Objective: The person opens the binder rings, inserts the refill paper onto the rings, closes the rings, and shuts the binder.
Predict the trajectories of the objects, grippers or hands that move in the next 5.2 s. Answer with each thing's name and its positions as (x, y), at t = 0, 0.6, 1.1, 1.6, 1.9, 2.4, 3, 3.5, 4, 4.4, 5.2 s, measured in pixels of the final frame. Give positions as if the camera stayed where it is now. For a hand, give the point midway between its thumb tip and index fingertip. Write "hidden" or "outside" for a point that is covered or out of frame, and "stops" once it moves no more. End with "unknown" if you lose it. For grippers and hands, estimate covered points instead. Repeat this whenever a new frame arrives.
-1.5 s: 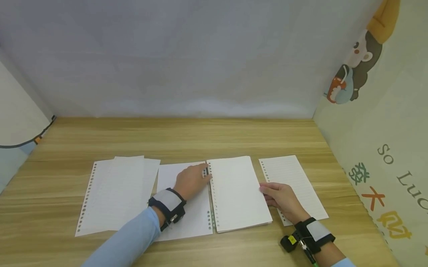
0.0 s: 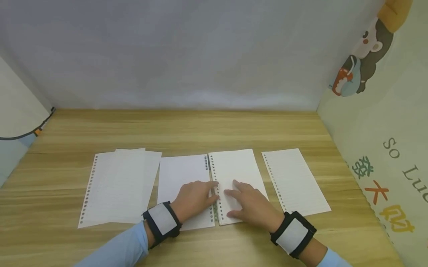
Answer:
lined punched refill sheet: (296, 182) (296, 182) (296, 182) (296, 182) (296, 182) (293, 183) (296, 183) (295, 171) (283, 173) (268, 176) (245, 182)
left hand: (215, 188) (208, 168) (223, 168) (257, 172) (263, 181) (265, 184) (265, 184) (260, 171) (249, 167) (237, 171) (218, 180)
right hand: (223, 199) (219, 173) (237, 167) (294, 167) (303, 173) (303, 177) (306, 172) (308, 166) (295, 167) (282, 167) (261, 172)

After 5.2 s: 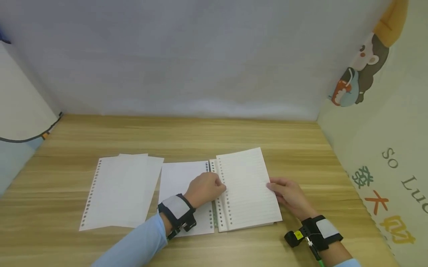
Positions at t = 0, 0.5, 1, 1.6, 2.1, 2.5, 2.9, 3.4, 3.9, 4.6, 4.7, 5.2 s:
left hand: (219, 185) (211, 189) (208, 182) (209, 166) (210, 167) (210, 170) (214, 183) (215, 188) (215, 196) (212, 180) (210, 172) (210, 167)
right hand: (261, 179) (253, 180) (252, 181) (253, 181) (253, 182) (253, 182) (253, 182) (257, 185) (242, 190) (219, 187) (217, 177) (215, 171)

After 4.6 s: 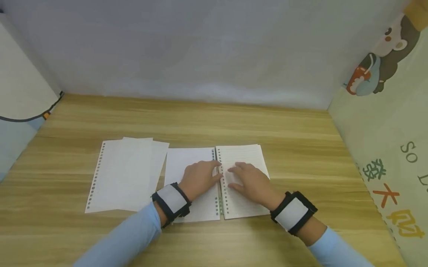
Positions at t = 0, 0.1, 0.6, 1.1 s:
left hand: (219, 169) (217, 161) (217, 156) (207, 157)
right hand: (226, 176) (224, 166) (221, 160) (213, 159)

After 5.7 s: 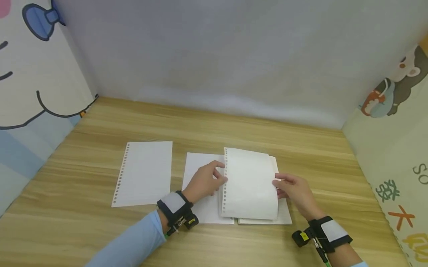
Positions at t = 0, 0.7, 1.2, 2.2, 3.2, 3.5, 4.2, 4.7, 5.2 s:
off-white punched refill sheet: (250, 185) (257, 188) stops
left hand: (222, 170) (228, 178) (230, 175) (232, 165) (231, 165) (231, 165) (234, 183) (237, 197) (237, 197)
right hand: (267, 175) (273, 180) (275, 182) (275, 181) (267, 171) (240, 176) (237, 193) (242, 199) (239, 199)

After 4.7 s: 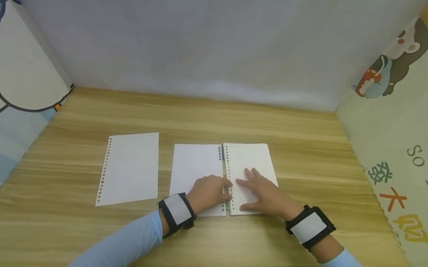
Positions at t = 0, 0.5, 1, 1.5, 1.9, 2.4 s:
left hand: (229, 189) (229, 189) (225, 164) (222, 155) (221, 155) (184, 156)
right hand: (235, 191) (231, 191) (231, 169) (227, 154) (227, 154) (201, 159)

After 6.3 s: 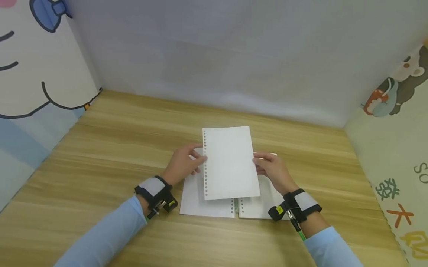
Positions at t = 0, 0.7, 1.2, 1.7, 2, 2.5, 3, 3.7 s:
white punched refill sheet: (229, 162) (245, 169) (252, 173) (254, 177) (258, 179) (261, 182) stops
left hand: (203, 150) (218, 156) (224, 160) (227, 163) (231, 165) (234, 168) (231, 164) (233, 159)
right hand: (248, 156) (263, 162) (268, 166) (272, 169) (275, 171) (277, 174) stops

